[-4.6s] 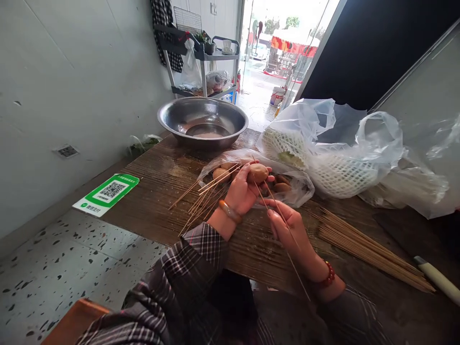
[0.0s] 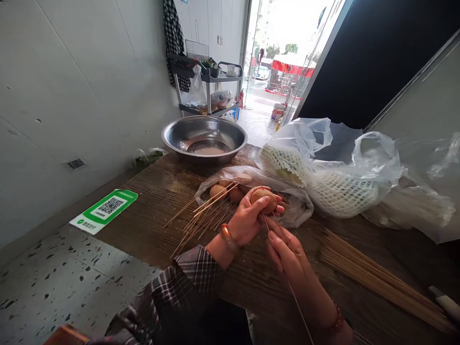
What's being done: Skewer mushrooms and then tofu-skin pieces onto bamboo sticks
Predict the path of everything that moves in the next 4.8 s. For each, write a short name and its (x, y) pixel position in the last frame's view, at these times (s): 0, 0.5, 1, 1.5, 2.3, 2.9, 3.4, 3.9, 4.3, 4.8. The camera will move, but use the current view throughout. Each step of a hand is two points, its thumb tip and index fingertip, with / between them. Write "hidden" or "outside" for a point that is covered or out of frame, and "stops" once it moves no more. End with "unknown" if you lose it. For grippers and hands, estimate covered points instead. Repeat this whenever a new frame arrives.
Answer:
large brown mushroom: (264, 201) (267, 202) (270, 204) (269, 204) (266, 204) (261, 201) (263, 198) (325, 201) (323, 200) (279, 203)
small tan mushroom: hidden hidden hidden hidden hidden (285, 205) (285, 205) (282, 203) (282, 201) (261, 191)
pair of bamboo skewers: (280, 255) (280, 255) (281, 258) (277, 257) (270, 250) (268, 238) (266, 234) (309, 227) (308, 226) (286, 229)
left hand: (272, 198)/(269, 190) (279, 200)/(274, 193) (281, 202)/(276, 196) (278, 203)/(276, 196) (272, 197)/(271, 196) (260, 183)/(268, 189) (258, 181)/(267, 184) (275, 207)/(279, 197) (277, 204)/(273, 200) (256, 180)/(259, 181)
right hand: (271, 235)/(265, 221) (267, 229)/(273, 252) (267, 220)/(269, 241) (266, 217)/(263, 235) (259, 224)/(258, 242) (257, 223)/(252, 231) (266, 219)/(252, 221) (313, 211)/(304, 211) (312, 211)/(303, 211) (278, 222)/(270, 223)

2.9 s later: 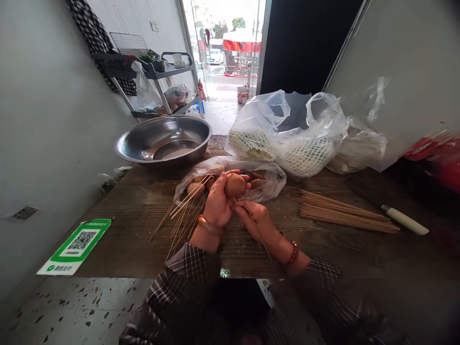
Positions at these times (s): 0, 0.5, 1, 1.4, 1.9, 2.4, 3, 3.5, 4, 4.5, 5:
large brown mushroom: (235, 186) (236, 183) (289, 168) (288, 168) (252, 183) (258, 184) (259, 196) (257, 196) (263, 196) (262, 193) (266, 194)
small tan mushroom: (257, 183) (257, 183) (257, 182) (254, 180) (231, 177) (233, 173) (235, 174) (237, 175) (240, 177) (241, 176) (250, 180)
pair of bamboo skewers: (249, 217) (246, 213) (282, 195) (281, 194) (263, 203) (272, 198) (272, 210) (271, 210) (275, 208) hidden hidden
left hand: (229, 170)/(239, 173) (227, 169)/(237, 169) (253, 188)/(255, 178) (252, 184)/(249, 183) (226, 169)/(231, 168) (236, 176)/(232, 165) (231, 171)/(236, 172) (234, 172)/(238, 174) (239, 174)/(243, 175) (239, 173)/(243, 174) (246, 176)/(248, 177)
right hand: (235, 206)/(234, 215) (241, 200)/(233, 207) (281, 180)/(275, 183) (280, 180)/(274, 183) (254, 199)/(250, 203) (265, 197)/(265, 207) (267, 209)/(266, 219) (264, 212)/(266, 215) (269, 210)/(265, 183) (255, 198)/(252, 183) (261, 196)/(258, 186)

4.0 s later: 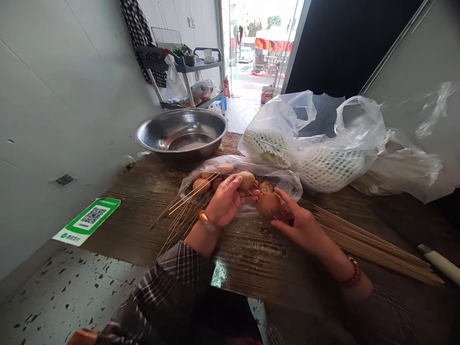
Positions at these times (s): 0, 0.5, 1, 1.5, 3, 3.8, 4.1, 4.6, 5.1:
large brown mushroom: (269, 204) (268, 201) (273, 203) (276, 206) (278, 205) (266, 199) (250, 199) (246, 203) (250, 207)
small tan mushroom: (246, 181) (246, 181) (256, 186) (254, 187) (265, 192) (247, 187) (232, 181) (227, 184) (233, 186)
pair of bamboo skewers: (280, 220) hidden hidden hidden hidden (281, 216) (265, 216) (255, 222) (258, 224)
left hand: (246, 177)/(250, 178) (246, 176)/(251, 177) (253, 180)/(256, 181) (251, 180)/(258, 182) (267, 191)/(265, 181) (249, 177)/(250, 174) (235, 171)/(237, 170) (229, 169)/(234, 169) (237, 174)/(241, 174)
right hand: (273, 221)/(273, 190) (260, 206)/(259, 188) (266, 204)/(265, 193) (266, 205)/(267, 197) (270, 203)/(267, 196) (278, 201)/(276, 187) (261, 219)/(260, 220) (250, 224)/(250, 231) (252, 221)/(256, 235)

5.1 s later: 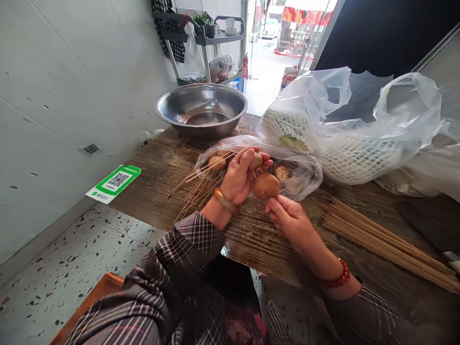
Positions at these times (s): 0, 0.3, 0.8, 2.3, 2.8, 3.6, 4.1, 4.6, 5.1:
large brown mushroom: (265, 186) (267, 186) (268, 185) (264, 184) (256, 179) (268, 177) hidden hidden hidden
small tan mushroom: (254, 160) (258, 163) (261, 167) (257, 165) (247, 160) (263, 161) (268, 154) hidden hidden
pair of bamboo skewers: (272, 203) (273, 204) (273, 202) (269, 202) (266, 201) (277, 220) (263, 181) (255, 195) hidden
left hand: (256, 149)/(259, 152) (262, 151)/(263, 155) (267, 158)/(268, 158) (257, 153)/(265, 158) (245, 146)/(255, 150) (238, 140)/(253, 135) (239, 141)/(255, 136) (271, 163)/(279, 162) (274, 181)/(276, 183)
right hand: (267, 199)/(268, 214) (267, 198)/(269, 214) (265, 195)/(269, 210) (265, 194)/(265, 210) (263, 197)/(258, 205) (268, 202)/(266, 197) (256, 162)/(257, 162) (268, 185)/(266, 185) (355, 194)/(347, 192)

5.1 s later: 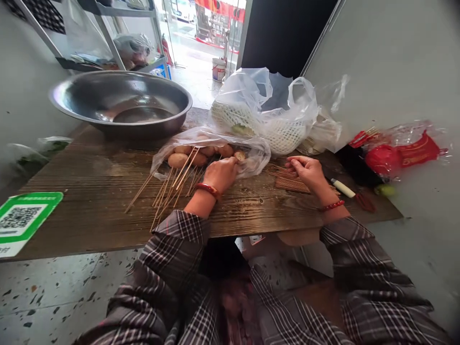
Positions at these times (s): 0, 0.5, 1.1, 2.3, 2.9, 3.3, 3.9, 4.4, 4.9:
thin bamboo skewer: (287, 172) (282, 173) (274, 172) (253, 161) (255, 164) (304, 166) (286, 164) (287, 171) hidden
left hand: (237, 167)/(238, 168) (238, 165)/(239, 165) (237, 160)/(240, 162) (239, 155)/(235, 157) (240, 156)/(236, 160) (243, 156)/(239, 156) (240, 153)/(237, 156) (233, 154)/(233, 156) (235, 160)/(238, 158)
right hand: (289, 161)/(285, 162) (274, 173)/(271, 173) (266, 174)/(265, 175) (249, 161)/(247, 165) (256, 163)/(250, 167) (271, 158)/(265, 157) (293, 161)/(282, 157) (288, 171)/(281, 168) (302, 152)/(295, 148)

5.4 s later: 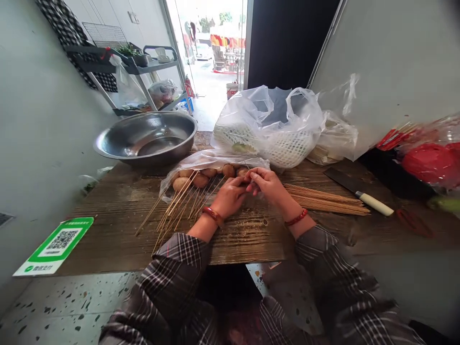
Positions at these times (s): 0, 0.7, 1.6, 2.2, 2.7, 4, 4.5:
brown mushroom with pale stem: (244, 173) (244, 173) (235, 177) (233, 179) (233, 177) (229, 176) (233, 178)
left hand: (247, 194)/(253, 195) (247, 195)/(244, 180) (233, 171)/(238, 172) (242, 182)/(235, 172) (235, 176)/(235, 170) (230, 174)/(231, 169) (236, 176)/(234, 170)
right hand: (250, 174)/(247, 178) (261, 174)/(256, 178) (261, 177)/(255, 179) (255, 178)/(250, 180) (248, 187)/(239, 182) (246, 192)/(235, 183) (245, 191)/(236, 185)

